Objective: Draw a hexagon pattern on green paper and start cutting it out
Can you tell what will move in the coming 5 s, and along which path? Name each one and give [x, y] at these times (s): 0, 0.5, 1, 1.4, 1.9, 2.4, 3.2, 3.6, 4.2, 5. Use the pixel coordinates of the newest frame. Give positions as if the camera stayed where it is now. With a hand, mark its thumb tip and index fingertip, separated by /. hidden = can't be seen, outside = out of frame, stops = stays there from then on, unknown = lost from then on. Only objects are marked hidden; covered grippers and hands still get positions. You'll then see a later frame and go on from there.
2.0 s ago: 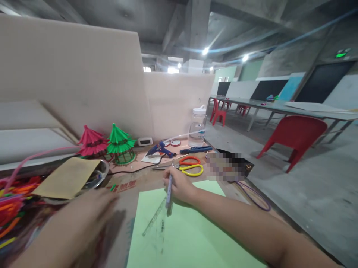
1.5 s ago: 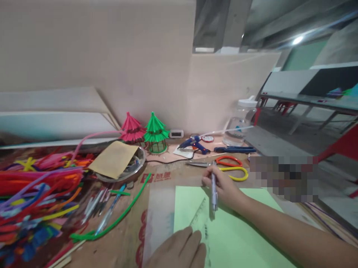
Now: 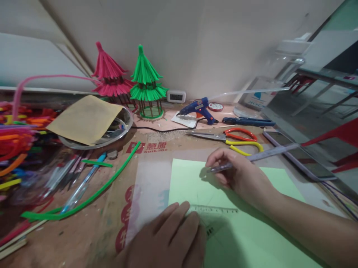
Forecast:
light purple pen: [246, 159] [239, 175] [241, 173] stops
clear triangle ruler: [209, 221] [199, 204] stops
left hand: [197, 237]/[200, 230] [189, 235]/[198, 217] [186, 238]/[201, 217] [188, 239]/[200, 217] [184, 239]/[202, 217] [193, 240]/[200, 217] [195, 241]/[201, 218] [194, 240]/[202, 216] stops
right hand: [220, 151]/[206, 166] [203, 169]/[201, 180] [205, 166]/[202, 178] stops

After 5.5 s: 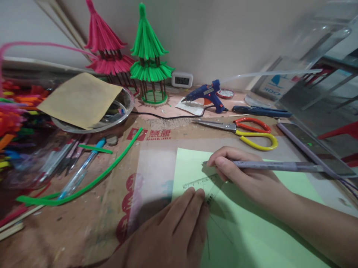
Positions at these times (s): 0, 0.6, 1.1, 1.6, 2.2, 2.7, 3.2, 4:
light purple pen: [258, 165] [259, 165] [257, 166] [257, 167] [257, 167] [256, 166] [256, 167] [258, 173]
left hand: [198, 226]/[205, 204] [201, 233]/[206, 209] [194, 232]/[206, 207] [201, 233]/[205, 208] [200, 230]/[204, 205] [202, 230]/[205, 205] [197, 226]/[205, 203] [204, 232]/[206, 207]
right hand: [212, 156]/[209, 169] [212, 158]/[209, 170] [212, 157]/[209, 170] [211, 158]/[209, 170] [213, 158]/[209, 169] [212, 158]/[209, 169] [211, 158]/[209, 169] [209, 166]/[214, 172]

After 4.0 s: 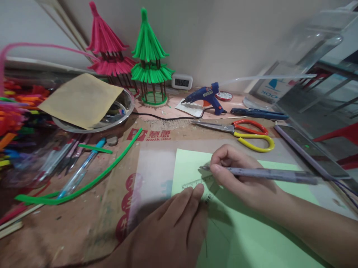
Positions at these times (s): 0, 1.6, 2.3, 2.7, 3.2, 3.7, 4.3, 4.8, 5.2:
light purple pen: [255, 173] [223, 161] [223, 162] [224, 163] [230, 159] [230, 158] [228, 159] [232, 159] [232, 154]
right hand: [208, 166]/[213, 172] [185, 172]/[201, 175] [183, 176]/[198, 176] [184, 175]/[200, 177] [192, 172]/[206, 175] [185, 174]/[202, 171] [188, 171]/[207, 174] [196, 168]/[212, 173] [196, 165]/[212, 171]

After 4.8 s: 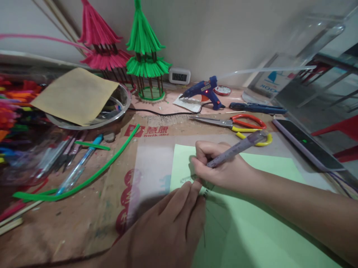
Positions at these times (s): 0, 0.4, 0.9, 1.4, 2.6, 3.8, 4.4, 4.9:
light purple pen: [229, 153] [230, 148] [229, 151] [231, 147] [214, 125] [222, 138] [239, 147] [243, 145]
clear triangle ruler: [202, 191] [202, 190] [202, 190] [201, 190] [206, 207] [194, 187] stops
left hand: [196, 223]/[201, 199] [198, 225]/[201, 198] [200, 221]/[201, 197] [197, 226]/[201, 200] [206, 236]/[193, 210] [194, 211]/[202, 193] [205, 219]/[204, 192] [206, 221]/[205, 191]
right hand: [194, 163]/[209, 167] [194, 160]/[210, 165] [196, 162]/[212, 165] [196, 159]/[212, 162] [188, 133]/[179, 130] [195, 143]/[195, 148] [195, 144]/[203, 155] [195, 146]/[206, 158]

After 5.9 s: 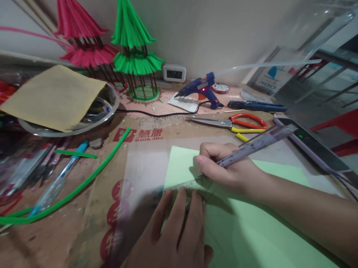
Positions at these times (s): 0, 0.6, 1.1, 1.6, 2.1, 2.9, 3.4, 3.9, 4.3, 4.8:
light purple pen: [244, 153] [242, 159] [244, 159] [239, 139] [202, 156] [194, 169] [200, 153] [236, 162] [240, 156] [352, 159]
clear triangle ruler: [190, 194] [190, 195] [190, 194] [206, 222] [208, 217] [170, 198] [154, 189] [140, 170] [198, 178] [188, 187]
light green paper sheet: [243, 222] [243, 222] [243, 222] [243, 222] [243, 222] [235, 214] [234, 212] [235, 226] [226, 222] [234, 233]
left hand: [204, 237]/[203, 202] [202, 235]/[203, 202] [202, 235]/[204, 203] [213, 257]/[216, 240] [196, 229]/[200, 216] [157, 213]/[153, 192] [154, 195]/[152, 181] [146, 183]/[141, 165] [193, 184]/[186, 168] [198, 212]/[198, 205]
right hand: [193, 160]/[213, 173] [191, 166]/[212, 176] [192, 167]/[212, 177] [195, 144]/[204, 159] [185, 154]/[183, 143] [188, 192]/[173, 155] [185, 157]/[181, 143] [217, 157]/[212, 145] [220, 153]/[230, 146] [300, 115]/[252, 129]

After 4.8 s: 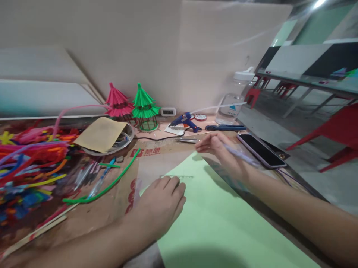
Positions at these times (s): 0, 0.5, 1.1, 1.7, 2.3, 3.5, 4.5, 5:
light purple pen: [235, 152] [223, 164] [211, 159] [208, 164] [208, 164] [207, 165] [208, 166] [212, 159]
clear triangle ruler: [177, 183] [180, 190] [180, 182] [180, 181] stops
left hand: [183, 198]/[184, 196] [190, 211]/[189, 191] [189, 207]/[186, 189] [191, 212]/[186, 190] [186, 216]/[188, 189] [188, 211]/[185, 188] [187, 213]/[185, 187] [184, 210]/[185, 186]
right hand: [209, 136]/[203, 143] [202, 150]/[196, 154] [191, 151]/[185, 156] [187, 156]/[183, 160] [186, 155]/[183, 160] [184, 158]/[182, 162] [184, 158]/[181, 161] [185, 162]/[187, 160]

